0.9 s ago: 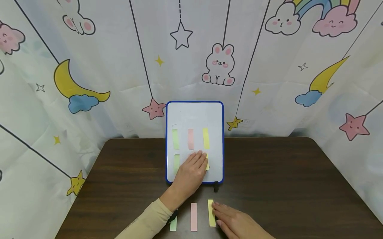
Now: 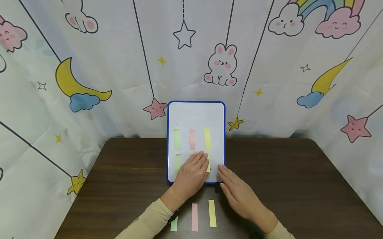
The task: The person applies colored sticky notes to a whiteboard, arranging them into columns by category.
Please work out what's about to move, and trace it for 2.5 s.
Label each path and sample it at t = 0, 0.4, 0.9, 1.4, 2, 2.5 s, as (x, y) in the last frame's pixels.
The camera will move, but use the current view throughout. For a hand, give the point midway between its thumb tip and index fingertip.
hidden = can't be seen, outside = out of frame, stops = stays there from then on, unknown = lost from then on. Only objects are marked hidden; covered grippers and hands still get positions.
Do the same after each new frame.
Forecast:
left hand: (210, 167) (210, 167) (210, 168) (209, 170) (209, 174) (209, 176)

